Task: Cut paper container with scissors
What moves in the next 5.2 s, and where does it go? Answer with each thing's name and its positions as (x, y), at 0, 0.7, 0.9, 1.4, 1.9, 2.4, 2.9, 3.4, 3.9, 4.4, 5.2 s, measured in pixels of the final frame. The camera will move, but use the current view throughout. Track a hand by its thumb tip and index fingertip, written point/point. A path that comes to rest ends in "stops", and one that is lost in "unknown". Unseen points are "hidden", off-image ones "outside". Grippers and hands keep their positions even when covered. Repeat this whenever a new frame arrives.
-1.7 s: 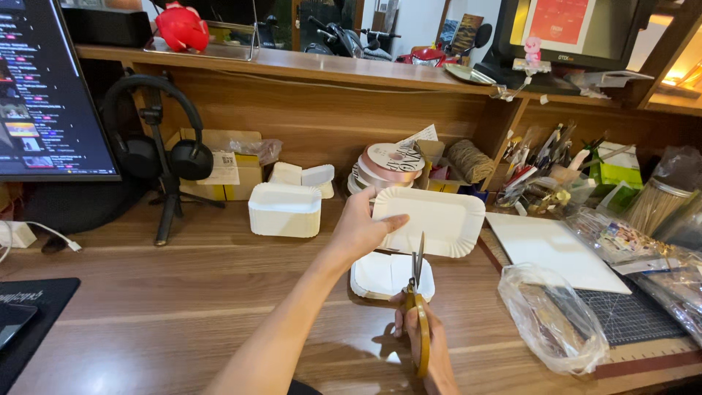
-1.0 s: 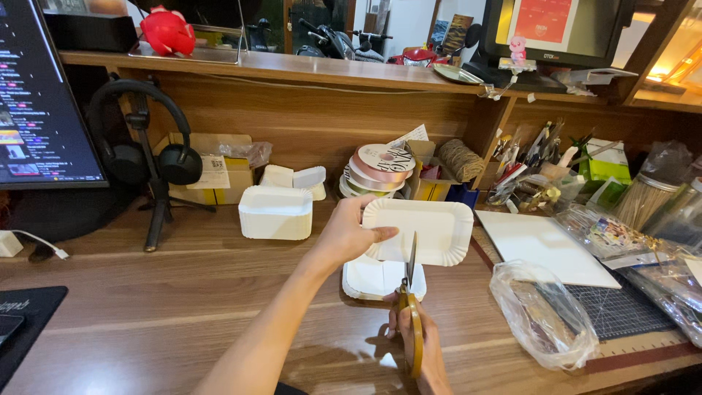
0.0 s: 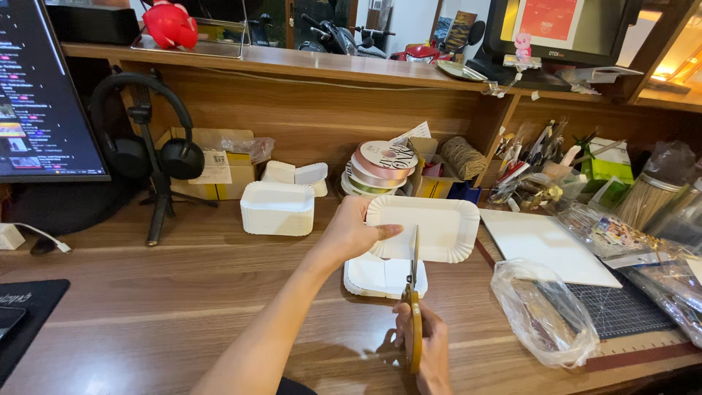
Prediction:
yellow-handled scissors: (412, 295) (412, 293) (414, 293) (412, 293) (411, 294) (412, 293) (410, 290) (407, 288) (407, 290) (406, 288) (489, 288)
white paper tray: (422, 229) (421, 233) (424, 236) (419, 241) (414, 244) (414, 249) (406, 250) (403, 249) (404, 251) (402, 251) (396, 278)
left hand: (403, 229)/(404, 218) (398, 253)/(403, 220) (401, 257)/(407, 224) (398, 264)/(399, 232) (396, 269)/(393, 236) (396, 275)/(396, 244) (389, 277)/(390, 243) (387, 275)/(388, 243) (387, 278)/(392, 246) (384, 280)/(390, 250) (377, 287)/(357, 233)
right hand: (402, 306)/(391, 314) (404, 301)/(392, 310) (405, 300)/(392, 312) (402, 301)/(391, 312) (401, 302)/(393, 319) (403, 301)/(394, 320) (399, 296)/(390, 317) (398, 291)/(387, 315) (398, 293)/(384, 312) (397, 293)/(387, 318) (470, 294)/(471, 290)

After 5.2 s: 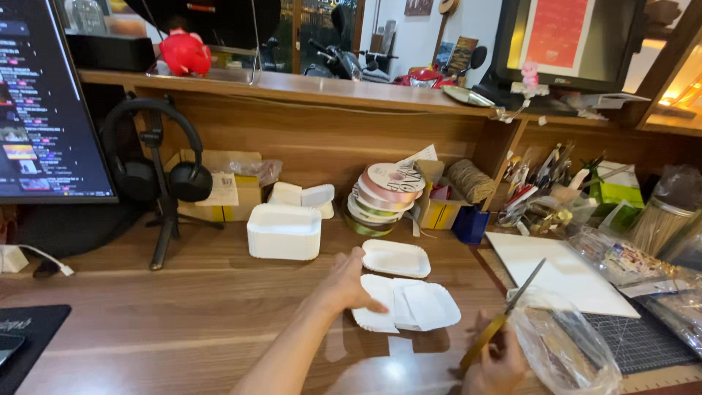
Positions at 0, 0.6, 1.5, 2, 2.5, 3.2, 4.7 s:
yellow-handled scissors: (501, 318) (468, 305) (449, 305) (447, 304) (458, 301) (458, 301) (412, 329)
white paper tray: (396, 258) (396, 258) (396, 258) (396, 258) (398, 258) (397, 256) (410, 228)
left hand: (385, 315)/(363, 258) (375, 328)/(369, 283) (383, 328)/(376, 274) (389, 325)/(378, 272) (386, 264)/(372, 233) (392, 271)/(377, 233) (390, 235)/(383, 213)
right hand: (481, 324)/(482, 320) (446, 316)/(453, 310) (430, 321)/(448, 317) (433, 321)/(448, 318) (455, 323)/(465, 312) (456, 323)/(464, 312) (396, 340)/(391, 331)

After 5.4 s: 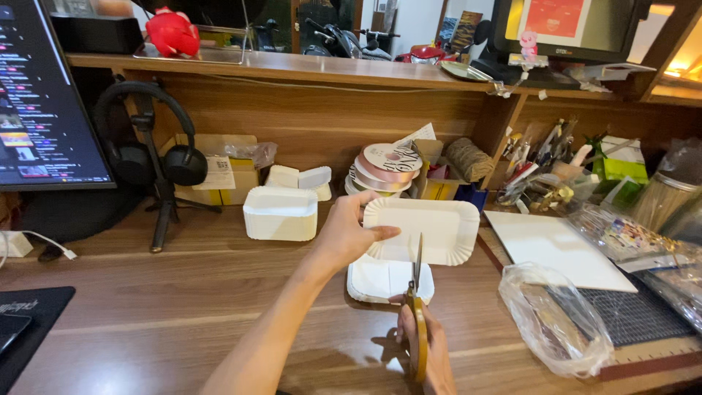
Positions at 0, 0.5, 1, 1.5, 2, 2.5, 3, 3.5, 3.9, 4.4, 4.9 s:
white paper tray: (421, 230) (423, 232) (421, 230) (419, 230) (418, 233) (419, 237) (422, 243) (423, 250) (423, 250) (422, 255) (414, 262)
left hand: (402, 233)/(399, 206) (403, 234)/(402, 223) (402, 234)/(400, 222) (399, 233)/(398, 222) (397, 236)/(398, 222) (399, 242)/(397, 229) (402, 250)/(398, 238) (402, 257)/(389, 250) (403, 257)/(390, 251) (404, 264)/(385, 255) (398, 271)/(387, 260)
right hand: (404, 304)/(388, 307) (405, 305)/(389, 304) (405, 303)/(389, 312) (404, 304)/(392, 322) (399, 303)/(388, 313) (402, 304)/(394, 318) (406, 303)/(394, 316) (403, 302)/(393, 313) (405, 303)/(395, 316) (408, 302)/(395, 316) (406, 299)/(404, 333)

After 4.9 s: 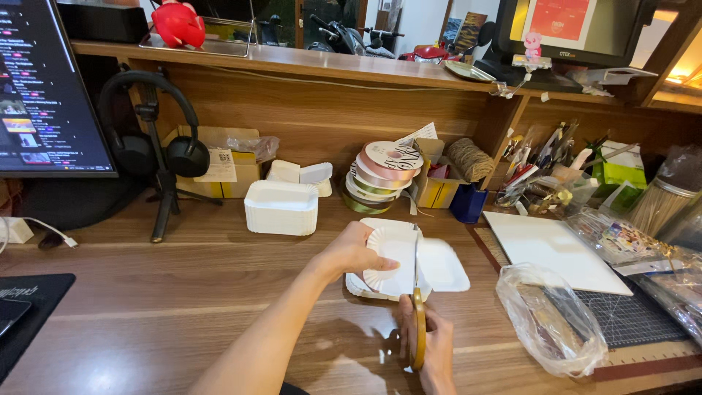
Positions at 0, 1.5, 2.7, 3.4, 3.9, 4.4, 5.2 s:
yellow-handled scissors: (417, 296) (440, 289) (428, 288) (449, 277) (459, 268) (458, 269) (473, 278)
white paper tray: (412, 260) (401, 277) (397, 276) (394, 276) (387, 275) stops
white paper tray: hidden (390, 234) (390, 234) (390, 234) (391, 233) (391, 233) (401, 191)
left hand: (397, 268)/(387, 257) (371, 299)/(369, 264) (375, 297)/(367, 268) (383, 287)/(371, 251) (374, 236)/(363, 216) (379, 251)/(368, 215) (393, 200)/(371, 189)
right hand: (404, 295)/(402, 329) (418, 302)/(432, 292) (412, 302)/(425, 301) (441, 295)/(453, 285) (460, 288)/(477, 275) (458, 287)/(475, 274) (458, 279)/(451, 292)

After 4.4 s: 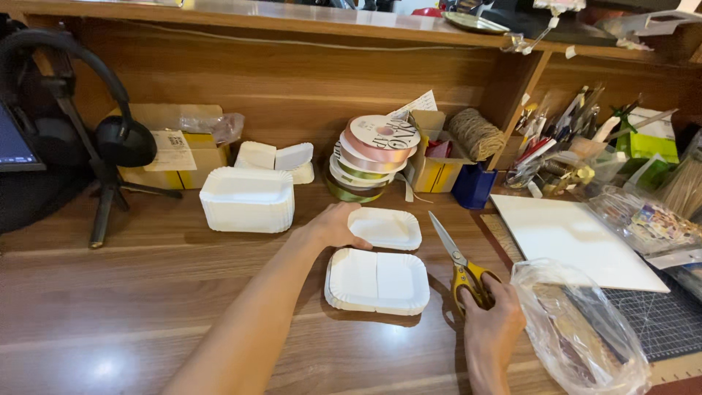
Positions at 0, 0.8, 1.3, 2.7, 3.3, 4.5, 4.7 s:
yellow-handled scissors: (464, 269) (485, 289) (395, 306) (398, 309) (401, 315) stops
white paper tray: (384, 227) (392, 182) (371, 156) (409, 219) (411, 226) (413, 238) (411, 238)
left hand: (370, 250)/(358, 205) (381, 195)/(355, 179) (366, 211)/(312, 151) (385, 240)/(381, 188) (388, 246)/(388, 225) (389, 262)/(388, 242) (388, 265)/(391, 241)
right hand: (465, 290)/(485, 274) (466, 291)/(457, 305) (377, 323)/(383, 332) (384, 318)/(386, 335) (387, 320)/(387, 346) (386, 323)/(386, 338) (387, 325)/(386, 338)

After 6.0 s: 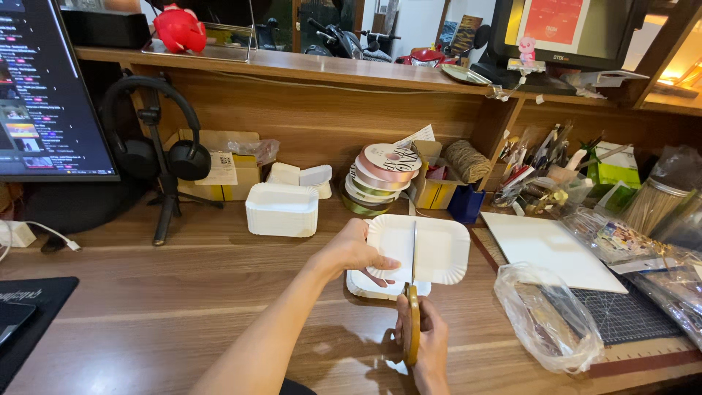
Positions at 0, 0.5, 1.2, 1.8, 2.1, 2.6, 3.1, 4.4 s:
yellow-handled scissors: (412, 291) (413, 292) (462, 310) (488, 300) (474, 291) (484, 292) (487, 292) (438, 274)
white paper tray: (417, 249) (400, 256) (374, 271) (376, 273) stops
white paper tray half: hidden hidden (444, 294) (444, 294) (444, 294) (452, 296) (438, 272) (406, 276)
left hand: (399, 271)/(396, 250) (394, 283)/(395, 254) (377, 282)/(359, 240) (369, 302)/(363, 259) (368, 301)/(367, 255) (365, 302)/(367, 259) (368, 298)/(365, 257) (370, 299)/(369, 250)
right hand: (399, 298)/(402, 314) (401, 295)/(399, 315) (447, 296)/(447, 308) (468, 304)/(470, 319) (463, 313)/(492, 310) (476, 312)/(502, 310) (465, 287)/(480, 284) (435, 291)/(444, 291)

